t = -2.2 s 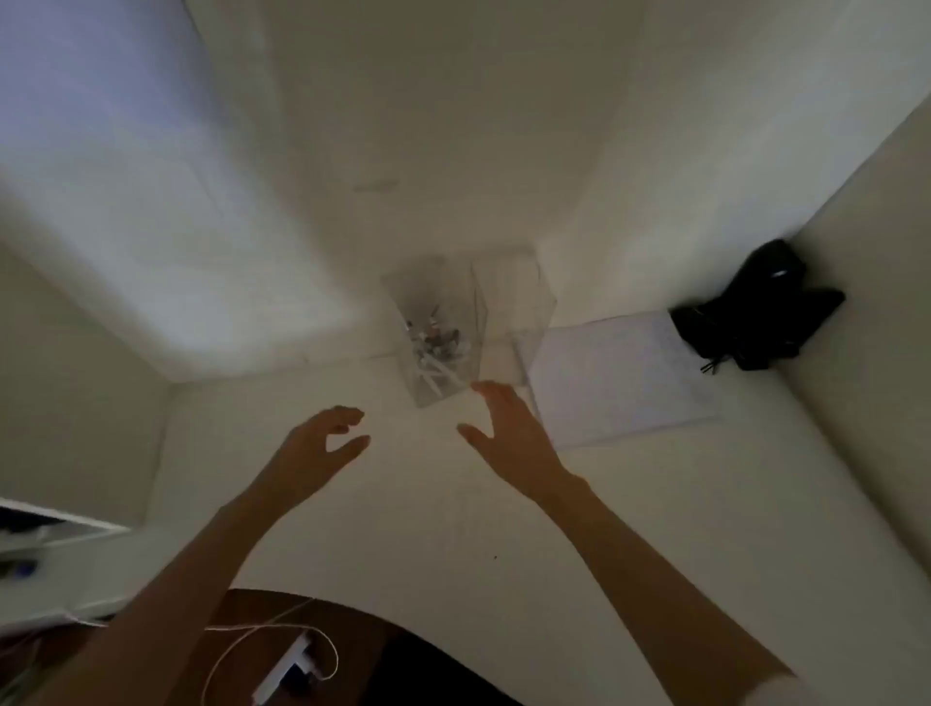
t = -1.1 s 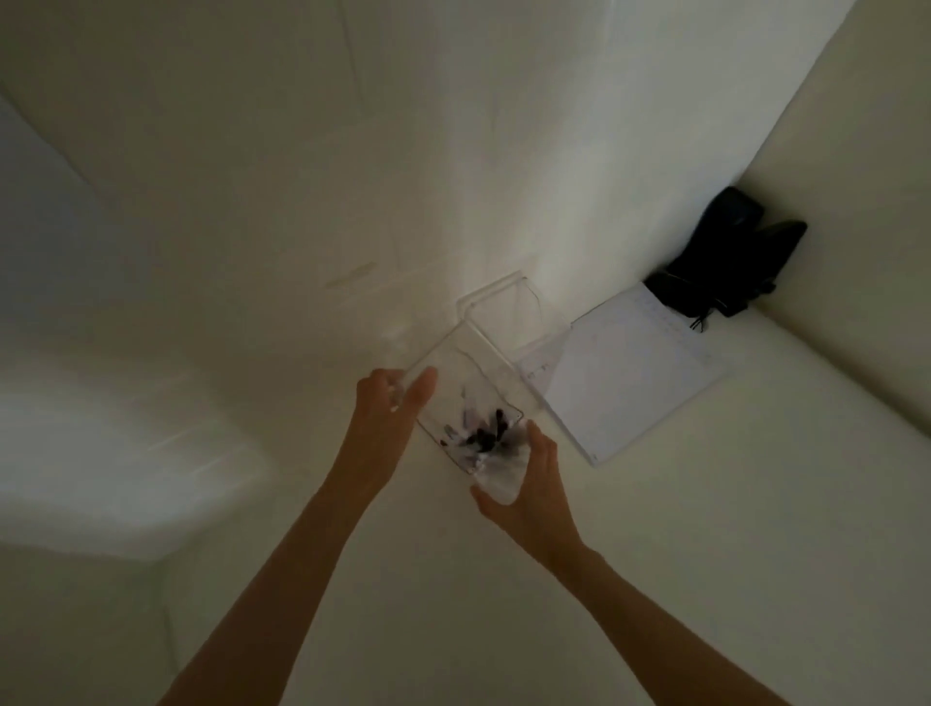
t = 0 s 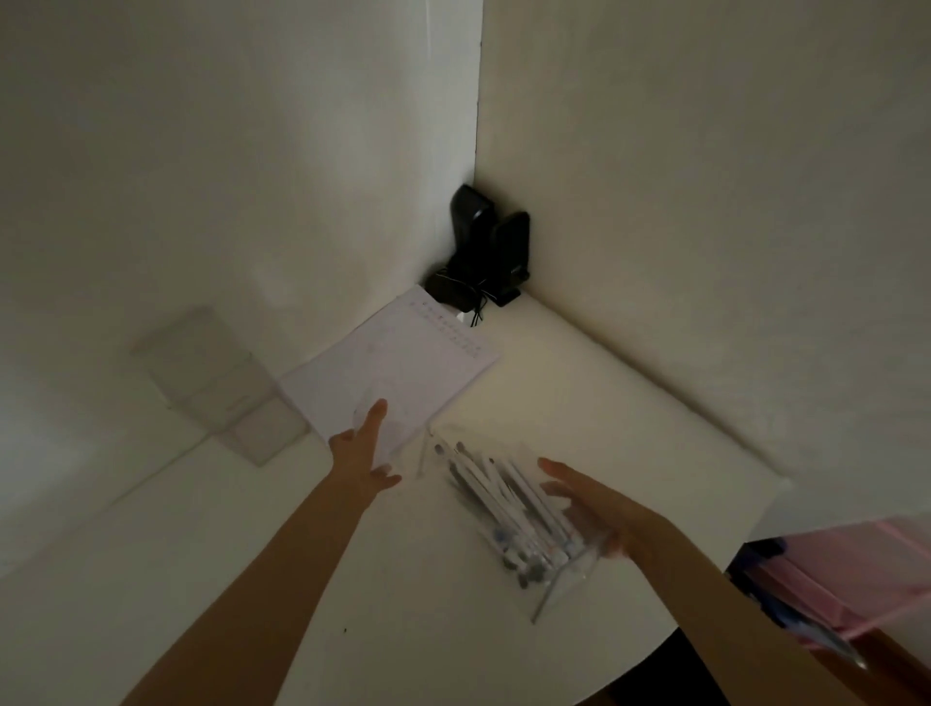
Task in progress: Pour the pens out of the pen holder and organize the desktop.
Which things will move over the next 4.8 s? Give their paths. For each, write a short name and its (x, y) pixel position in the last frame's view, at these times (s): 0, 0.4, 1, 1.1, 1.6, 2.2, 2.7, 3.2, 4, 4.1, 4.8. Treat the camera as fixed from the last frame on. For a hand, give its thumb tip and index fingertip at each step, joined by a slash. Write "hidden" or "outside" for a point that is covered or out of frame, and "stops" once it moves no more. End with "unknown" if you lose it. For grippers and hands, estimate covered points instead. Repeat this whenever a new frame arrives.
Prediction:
clear plastic pen holder: (487, 507) (483, 500) (533, 548) (516, 544) (316, 519) (126, 492) (162, 462) (137, 467) stops
bunch of assorted pens: (509, 517) (455, 442) (462, 430) (465, 421) (465, 421) (465, 421) (465, 421) (465, 421) (459, 426) (461, 424) (554, 418)
left hand: (387, 401)/(369, 428) (364, 415)/(354, 452) (423, 460)/(406, 472) (396, 434)/(391, 435) (252, 499)/(266, 395) (13, 613)/outside (111, 641)/(88, 580) (223, 598)/(217, 581) (412, 457)/(372, 438) (433, 449)/(397, 429) (555, 432)/(542, 395)
right hand: (536, 463)/(523, 500) (517, 443)/(518, 480) (571, 490)/(567, 534) (548, 498)/(544, 509) (344, 558)/(363, 464) (95, 587)/(167, 487) (97, 548)/(193, 468) (322, 512)/(337, 491) (495, 409)/(521, 384) (493, 417)/(514, 393) (574, 436)/(581, 409)

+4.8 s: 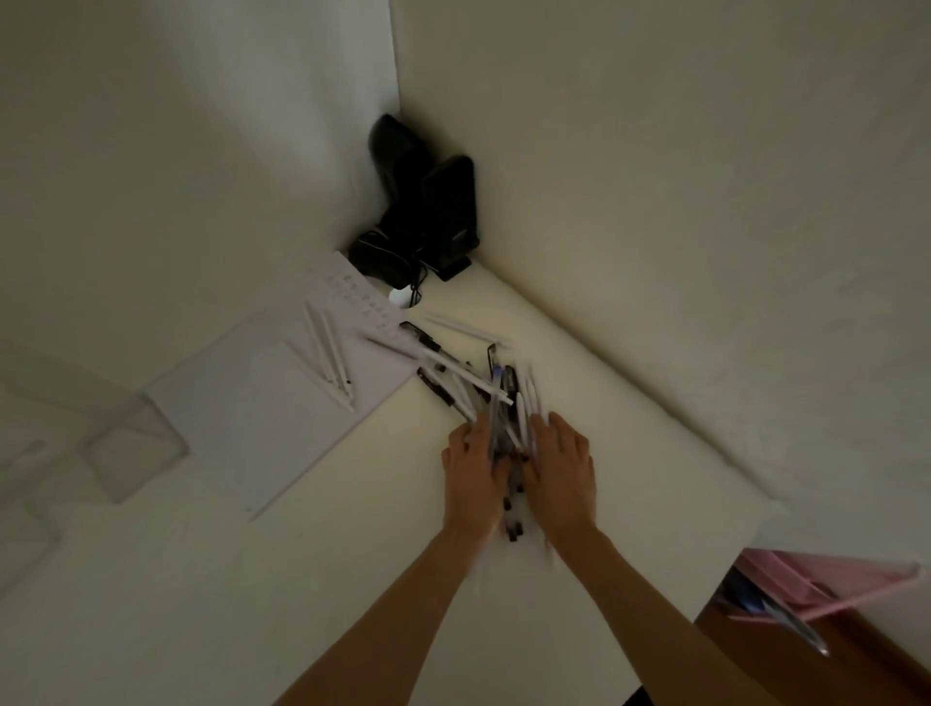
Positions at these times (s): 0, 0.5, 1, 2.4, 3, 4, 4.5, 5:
bunch of assorted pens: (502, 429) (502, 432) (511, 438) (548, 430) stops
stack of white paper with writing: (288, 381) (288, 381) (288, 381) (289, 377) (285, 378) (289, 618) (272, 603) outside
left hand: (500, 451)/(485, 404) (378, 389)/(360, 374) (351, 372)/(325, 355) (253, 487)/(254, 449) (243, 481)/(253, 438) (196, 605)/(194, 574) (176, 552)/(154, 517) outside
right hand: (525, 454)/(537, 417) (490, 365)/(496, 338) (404, 377)/(432, 338) (353, 380)/(361, 375) (337, 386)/(375, 395) (353, 580)/(376, 542) (346, 517)/(340, 507) (298, 633)/(283, 640)

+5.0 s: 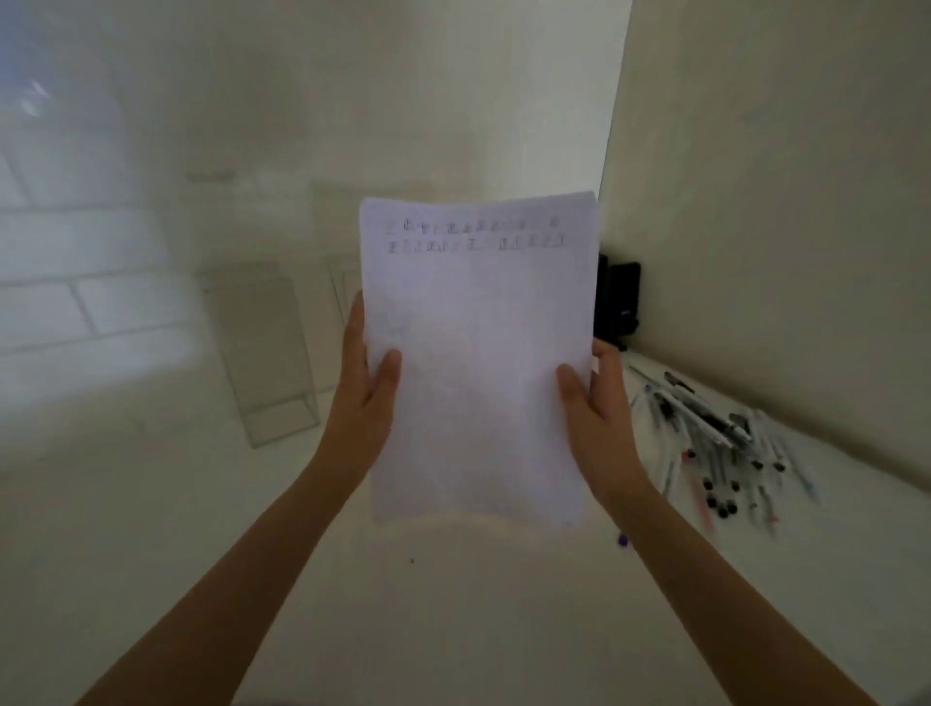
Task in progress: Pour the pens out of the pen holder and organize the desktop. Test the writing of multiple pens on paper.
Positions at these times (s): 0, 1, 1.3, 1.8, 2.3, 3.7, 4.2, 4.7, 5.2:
stack of white paper with writing: (477, 361) (480, 544) (525, 539) stops
clear pen with blue end: (628, 530) (628, 530) (628, 530) (597, 447) (547, 461) (527, 456) (520, 420) (492, 426) (496, 424)
left hand: (393, 349)/(360, 294) (420, 505)/(377, 492) (441, 499)/(396, 463) (465, 493)/(432, 469) (486, 472)/(487, 474) (486, 471)/(482, 482) (465, 500)/(450, 456) (449, 502)/(458, 457) (449, 502)/(457, 458)
right hand: (563, 366)/(565, 343) (618, 482)/(652, 481) (641, 488)/(656, 503) (565, 449)/(575, 458) (504, 448)/(530, 466) (498, 457)/(500, 466) (469, 428)/(481, 434) (462, 441)/(477, 442) (466, 439)/(479, 443)

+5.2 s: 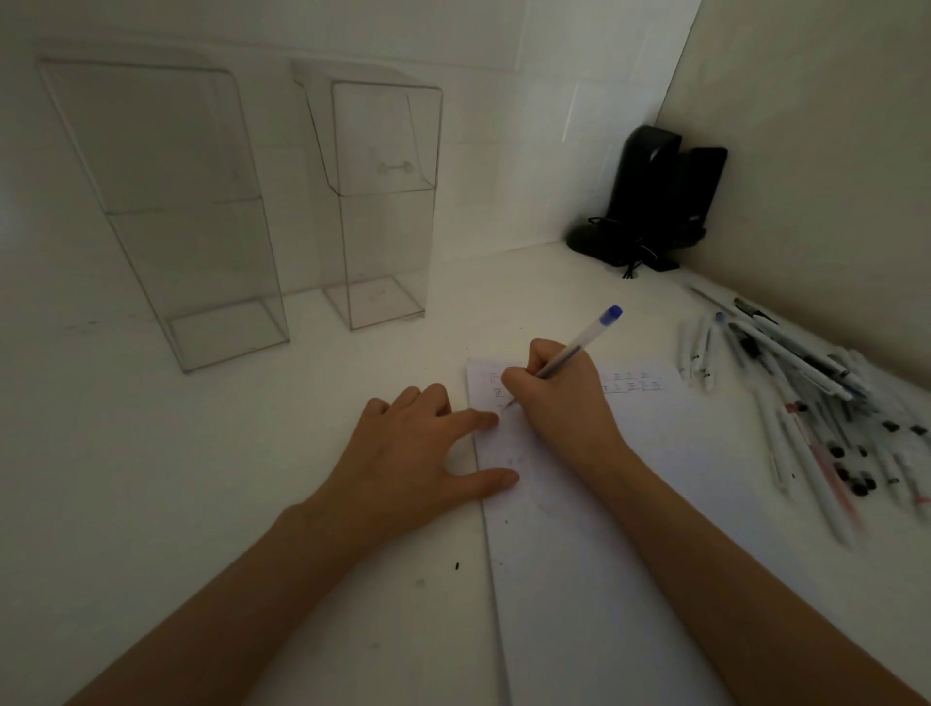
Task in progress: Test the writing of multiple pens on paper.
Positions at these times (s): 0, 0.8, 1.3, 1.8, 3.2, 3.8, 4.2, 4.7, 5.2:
clear pen with blue end: (564, 357) (562, 351) (566, 366) (552, 363) (360, 354) stops
white click pen with blue label: hidden hidden hidden hidden (754, 338) (654, 409) (692, 412) (665, 376) (596, 363)
left hand: (513, 477)/(501, 401) (442, 409)/(459, 370) (471, 407)/(459, 401) (489, 412)/(492, 403) (429, 394)/(435, 397) (441, 411)/(445, 415) (464, 428)/(473, 428) (497, 456)/(513, 435) (493, 455)/(508, 439)
right hand: (511, 374)/(538, 383) (517, 368)/(538, 380) (518, 333)/(500, 377) (508, 344)/(519, 383) (715, 316)/(725, 327) (569, 379)/(562, 373) (599, 366)/(587, 324) (566, 348)/(563, 358) (513, 377)/(540, 387)

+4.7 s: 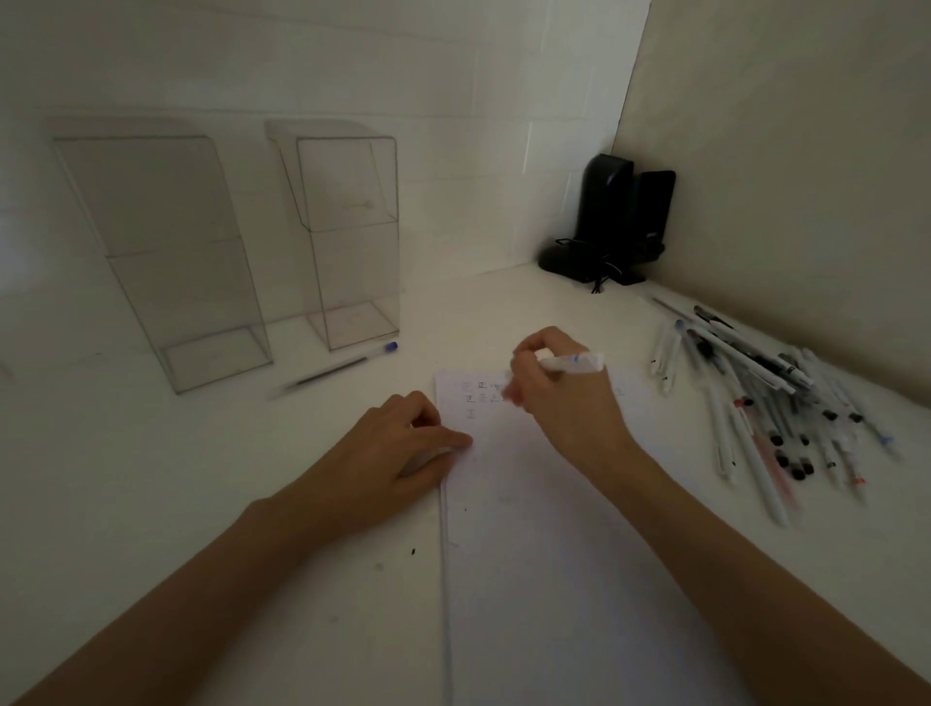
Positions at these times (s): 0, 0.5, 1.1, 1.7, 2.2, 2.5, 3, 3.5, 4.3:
white click pen with blue label: (560, 365) (518, 361) (507, 361) (514, 350) (479, 406) (409, 403) (346, 403) (322, 415) (322, 415)
white click pen with dark label: hidden hidden hidden hidden hidden hidden (685, 348) (634, 303) (617, 360)
left hand: (452, 453)/(473, 436) (448, 452)/(469, 440) (445, 451)/(470, 439) (449, 449)/(470, 436) (485, 458)/(483, 371) (430, 377)/(447, 387) (410, 409)/(399, 417) (421, 403)/(418, 396) (470, 481)/(471, 440)
right hand: (514, 354)/(512, 364) (475, 385)/(497, 392) (477, 389)/(501, 394) (475, 381)/(500, 391) (511, 391)/(508, 376) (588, 351)/(592, 315) (676, 379)/(676, 384) (625, 295)/(598, 294) (600, 321)/(567, 320)

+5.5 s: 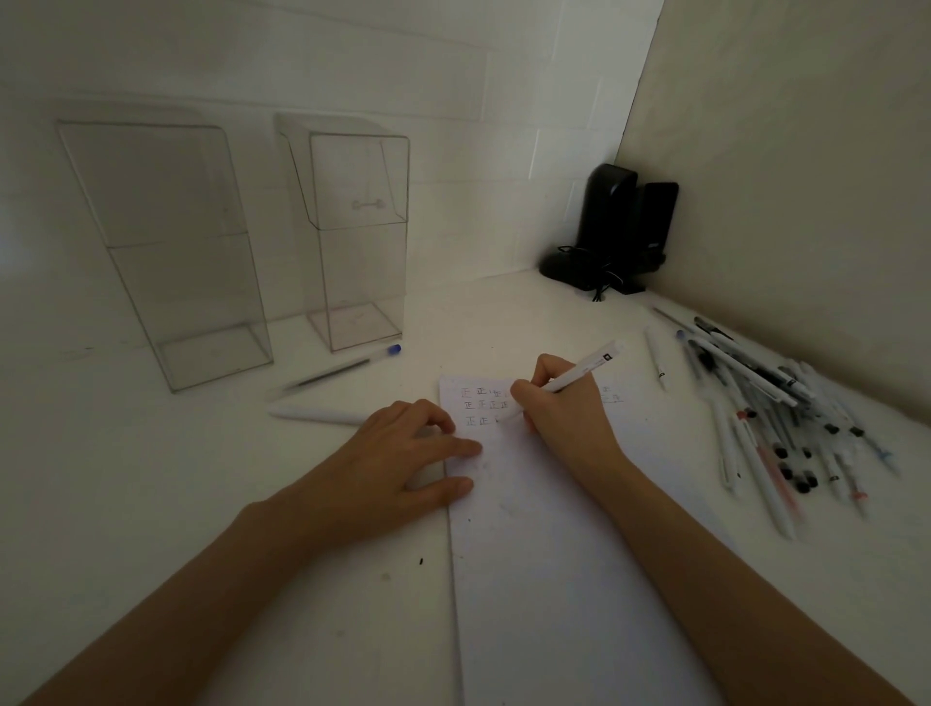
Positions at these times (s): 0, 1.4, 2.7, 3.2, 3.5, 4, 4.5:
white click pen with dark label: (564, 380) (433, 378) (343, 393) (353, 396) stops
white click pen: (655, 358) (655, 358) (559, 413) (586, 382) (584, 411) (601, 374) (577, 376)
left hand: (469, 481)/(484, 446) (439, 384)/(458, 389) (435, 414)/(406, 399) (435, 414)/(411, 401) (438, 417)/(415, 407) (501, 505)/(504, 443) (501, 501)/(506, 446)
right hand: (518, 390)/(538, 395) (555, 361)/(546, 316) (582, 434)/(606, 427) (589, 366)/(555, 351) (509, 431)/(510, 426) (577, 337)/(561, 368) (521, 387)/(546, 395)

